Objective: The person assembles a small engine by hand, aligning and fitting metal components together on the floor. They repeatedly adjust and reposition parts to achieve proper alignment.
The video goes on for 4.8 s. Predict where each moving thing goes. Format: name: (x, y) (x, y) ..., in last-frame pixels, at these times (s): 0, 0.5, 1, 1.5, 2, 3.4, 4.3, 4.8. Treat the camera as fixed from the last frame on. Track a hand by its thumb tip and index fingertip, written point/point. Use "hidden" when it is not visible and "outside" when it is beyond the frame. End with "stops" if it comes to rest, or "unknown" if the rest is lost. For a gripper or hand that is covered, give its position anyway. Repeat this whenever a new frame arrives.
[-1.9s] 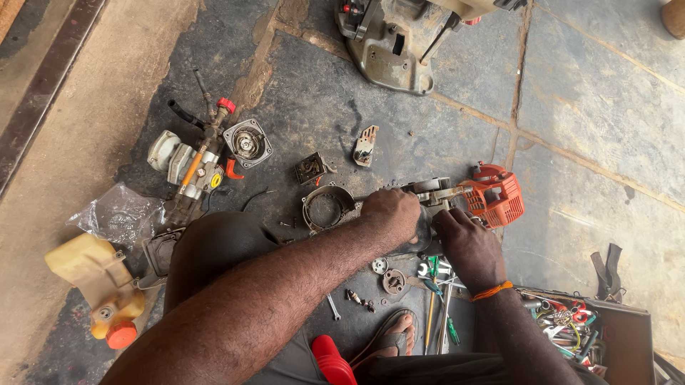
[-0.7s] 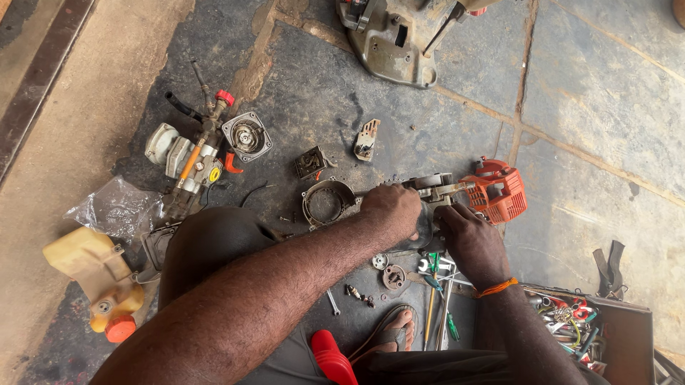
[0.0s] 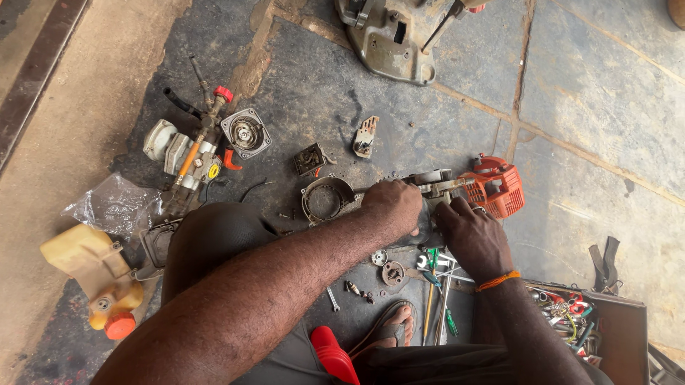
left hand: (415, 236)/(398, 204) (416, 235)/(398, 210) (415, 236)/(398, 207) (415, 238)/(397, 206) (415, 236)/(396, 207) (414, 235)/(397, 209) (420, 231)/(408, 186) (415, 235)/(405, 186)
right hand: (438, 224)/(440, 214) (440, 225)/(443, 216) (438, 224)/(438, 210) (437, 226)/(435, 214) (439, 224)/(444, 211) (437, 224)/(443, 214) (306, 278)/(308, 281) (302, 279)/(305, 280)

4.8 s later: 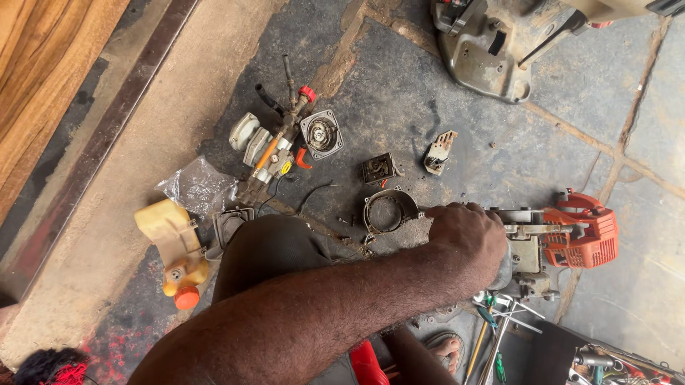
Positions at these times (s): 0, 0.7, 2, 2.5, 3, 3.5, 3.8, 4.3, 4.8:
small grey metal engine block: (514, 252) (511, 248) (509, 249) (502, 247) stops
small metal hex key: hidden hidden hidden (558, 254) (541, 247) hidden hidden hidden (522, 256)
left hand: (479, 269)/(476, 214) (476, 238)/(467, 196) (526, 240)/(521, 219) (551, 260)/(553, 251) (543, 250)/(535, 234) (520, 252)/(509, 232) (516, 254)/(505, 231) (506, 243)/(513, 236) (507, 252)/(491, 225)
right hand: (345, 279)/(347, 281) (359, 278)/(362, 277) (395, 328)/(393, 313) (574, 273)/(573, 256) (532, 258)/(538, 246) (517, 254)/(518, 241) (520, 255)/(521, 243) (509, 258)/(513, 243) (505, 256)/(509, 245)

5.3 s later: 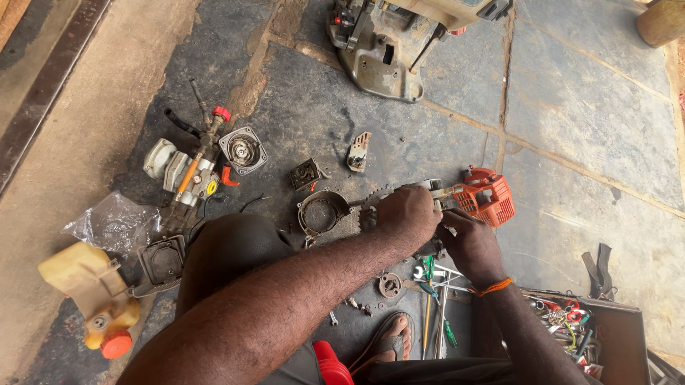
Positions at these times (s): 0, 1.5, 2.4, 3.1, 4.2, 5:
small metal hex key: (447, 228) (434, 223) (446, 215) hidden hidden hidden
left hand: (441, 214)/(421, 209) (410, 264)/(385, 199) (408, 264)/(390, 194) (408, 266)/(389, 196) (404, 267)/(392, 195) (411, 267)/(388, 198)
right hand: (437, 233)/(434, 220) (439, 228)/(446, 209) (446, 216)/(462, 231) (436, 223)/(455, 243) (457, 240)/(441, 229) (445, 224)/(448, 226)

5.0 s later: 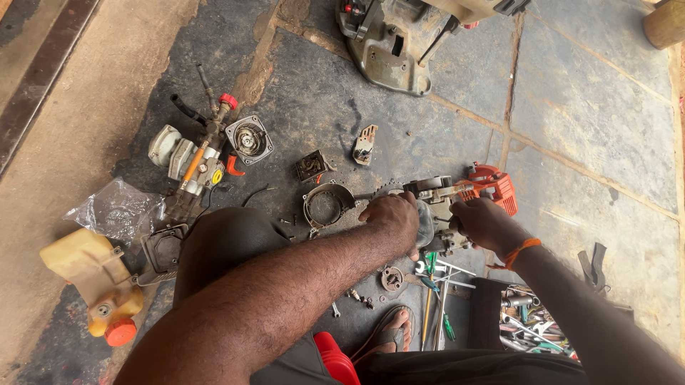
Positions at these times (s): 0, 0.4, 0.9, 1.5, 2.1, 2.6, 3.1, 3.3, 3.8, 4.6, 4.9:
left hand: (414, 262)/(393, 193) (415, 262)/(396, 191) (414, 262)/(395, 192) (410, 262)/(393, 194) (412, 262)/(395, 192) (408, 264)/(395, 194) (413, 262)/(395, 192) (416, 262)/(398, 191) (412, 261)/(394, 194) (414, 262)/(396, 191) (392, 248)/(383, 201)
right hand: (450, 221)/(451, 222) (467, 227)/(446, 216) (443, 222)/(449, 230) (469, 237)/(440, 218) (451, 213)/(453, 216) (473, 227)/(447, 210) (442, 218)/(453, 244) (438, 234)/(450, 193) (466, 238)/(441, 223) (448, 230)/(432, 216) (438, 205)/(446, 227)

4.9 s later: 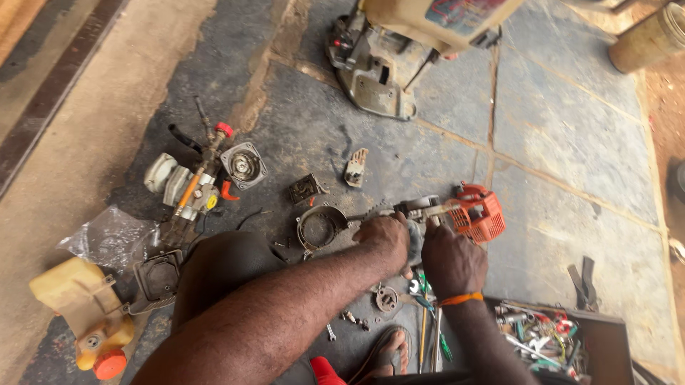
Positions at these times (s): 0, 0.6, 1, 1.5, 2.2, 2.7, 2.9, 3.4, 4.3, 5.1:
left hand: (387, 268)/(376, 221) (405, 277)/(388, 212) (394, 278)/(387, 215) (395, 277)/(393, 208) (410, 277)/(388, 210) stops
right hand: (429, 224)/(437, 245) (462, 244)/(425, 222) (464, 239)/(431, 222) (435, 231)/(442, 249) (435, 238)/(449, 258) (453, 248)/(455, 216) (441, 260)/(427, 231) (460, 252)/(432, 240) (441, 241)/(438, 200) (436, 242)/(451, 253)

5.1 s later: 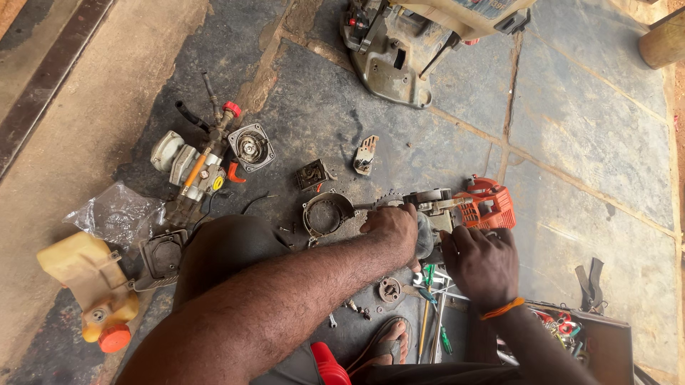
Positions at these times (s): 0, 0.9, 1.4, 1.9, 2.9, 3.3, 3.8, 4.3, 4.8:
small metal hex key: hidden (455, 251) (455, 242) (440, 235) (436, 232) (438, 232) (438, 231) hidden hidden
right hand: (444, 236)/(458, 248) (489, 228)/(474, 234) (464, 243)/(473, 230) (445, 239)/(444, 231) (442, 236)/(441, 229) (439, 232)/(439, 227) (448, 239)/(443, 228) (443, 240)/(451, 236) (438, 239)/(454, 244)

